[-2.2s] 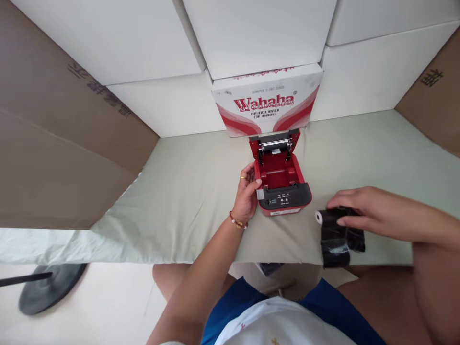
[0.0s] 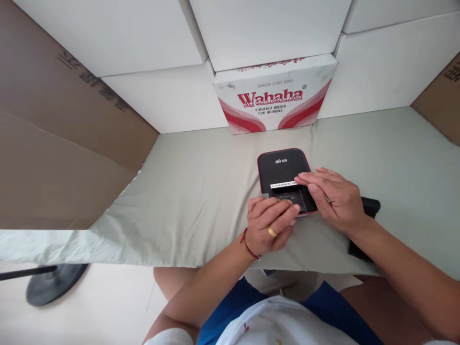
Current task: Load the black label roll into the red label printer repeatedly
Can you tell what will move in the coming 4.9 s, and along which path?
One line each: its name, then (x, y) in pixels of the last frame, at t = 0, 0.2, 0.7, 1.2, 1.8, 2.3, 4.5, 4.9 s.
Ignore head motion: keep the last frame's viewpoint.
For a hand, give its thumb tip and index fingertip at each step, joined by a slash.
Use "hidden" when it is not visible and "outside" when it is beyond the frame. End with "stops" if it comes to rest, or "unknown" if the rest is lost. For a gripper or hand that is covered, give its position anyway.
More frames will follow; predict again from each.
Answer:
black label roll: (290, 200) (290, 200) (290, 200) (290, 200) (290, 200) (282, 190) (325, 237) (325, 237)
black label roll: (364, 226) (364, 226) (364, 226) (364, 226) (364, 226) (364, 226) (362, 233) (326, 211)
left hand: (288, 221)/(300, 207) (257, 202)/(261, 178) (267, 200)/(256, 172) (270, 197)/(250, 151) (261, 181)/(254, 155) (266, 179)/(260, 161) stops
right hand: (310, 186)/(294, 181) (311, 186)/(294, 180) (315, 216)/(298, 210) (319, 217)/(306, 214) (311, 184)/(305, 199) (282, 175)/(279, 176) (367, 211)/(363, 207) unknown

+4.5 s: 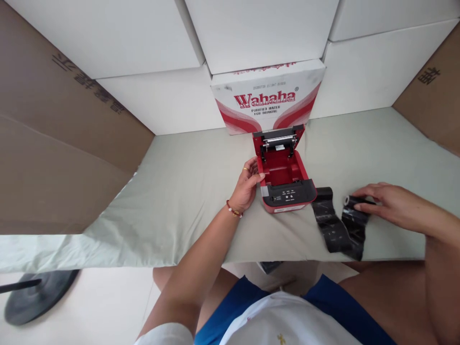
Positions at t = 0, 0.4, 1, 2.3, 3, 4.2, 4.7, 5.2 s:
black label roll: (356, 218) (322, 200) (284, 180) (290, 191) (289, 192) (289, 192) (283, 185) (282, 179)
left hand: (265, 173)/(260, 158) (265, 173)/(260, 158) (269, 187)/(265, 173) (286, 208)/(296, 201) (283, 207)/(294, 198) (261, 177)/(252, 152) (264, 175)/(258, 160) (265, 173)/(259, 160)

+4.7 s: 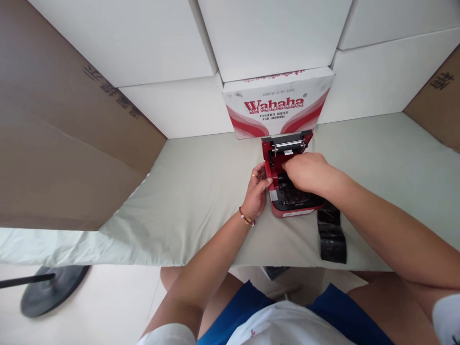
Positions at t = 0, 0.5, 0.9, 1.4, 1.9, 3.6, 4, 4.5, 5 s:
black label roll: (331, 232) (331, 232) (331, 232) (331, 232) (331, 232) hidden (293, 186) (288, 184) (289, 182)
black label roll: (290, 189) (289, 183) (289, 181) (289, 177) (374, 210) (364, 233) stops
left hand: (272, 178)/(266, 164) (272, 177)/(267, 164) (272, 178)/(267, 164) (273, 177)/(268, 163) (273, 177)/(268, 163) (269, 174)/(264, 162) (279, 211)/(281, 188) (296, 215)/(306, 207) (302, 216)/(311, 210)
right hand: (294, 172)/(288, 175) (292, 175)/(286, 172) (295, 172)/(287, 165) (292, 170)/(284, 162) (397, 206)/(372, 187) unknown

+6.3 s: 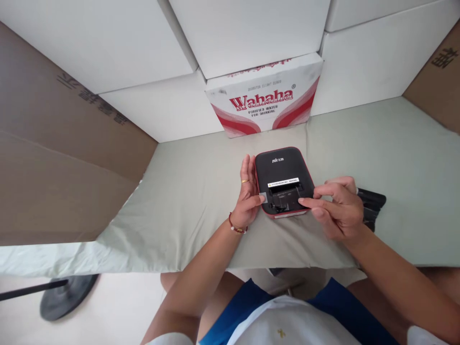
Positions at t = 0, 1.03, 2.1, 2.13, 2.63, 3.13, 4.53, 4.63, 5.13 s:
black label roll: (285, 199) (282, 189) (325, 215) (327, 216) (318, 226) stops
black label roll: (370, 208) (370, 208) (370, 208) (370, 208) (361, 214) (320, 216) (275, 187) (276, 187) (289, 198)
left hand: (266, 199)/(248, 156) (266, 182)/(260, 160) (266, 182)/(259, 162) (266, 182)/(259, 162) (266, 181)/(259, 162) (267, 181)/(260, 161) (291, 215)/(305, 206) stops
right hand: (317, 207)/(299, 204) (281, 170)/(278, 173) unknown

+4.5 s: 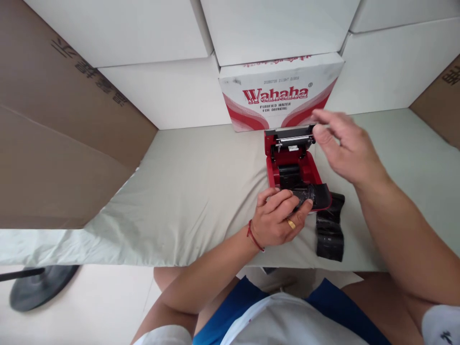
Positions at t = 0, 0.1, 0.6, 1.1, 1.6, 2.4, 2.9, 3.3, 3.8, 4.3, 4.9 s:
black label roll: (330, 224) (330, 224) (330, 224) (330, 224) (330, 224) (330, 224) (330, 224) (330, 224) (330, 224) (355, 233) (336, 227)
black label roll: (293, 184) (294, 184) (304, 197) (304, 191) (304, 191) (304, 191) (291, 181) (365, 189) (421, 255) stops
left hand: (302, 214)/(319, 206) (303, 215)/(319, 209) (300, 214)/(319, 209) (272, 191)/(277, 166) (276, 192)/(257, 154) (272, 175)/(263, 156) (274, 176)/(266, 159) stops
right hand: (318, 127)/(310, 115) (313, 138)/(301, 129) (326, 191)/(314, 170) (326, 181)/(313, 171) (326, 208)/(312, 204) (307, 172)/(306, 187) (293, 172)/(288, 168) (355, 171)/(345, 160) (353, 195)/(328, 186) (348, 208)/(323, 198) (334, 205)/(329, 199)

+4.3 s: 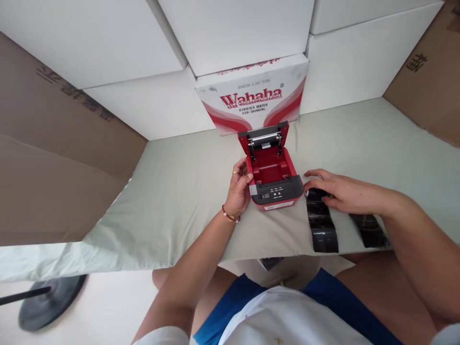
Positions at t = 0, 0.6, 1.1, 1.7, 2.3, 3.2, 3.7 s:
black label roll: (321, 217) (313, 215) (291, 197) (270, 178) (263, 179) (275, 190) (275, 190)
left hand: (252, 173)/(247, 160) (252, 173)/(248, 159) (253, 173)/(249, 159) (269, 206)/(270, 190) (273, 205)/(280, 198) (248, 185)/(257, 174) (253, 187)/(230, 164)
right hand: (326, 197)/(304, 190) (316, 195)/(312, 190) unknown

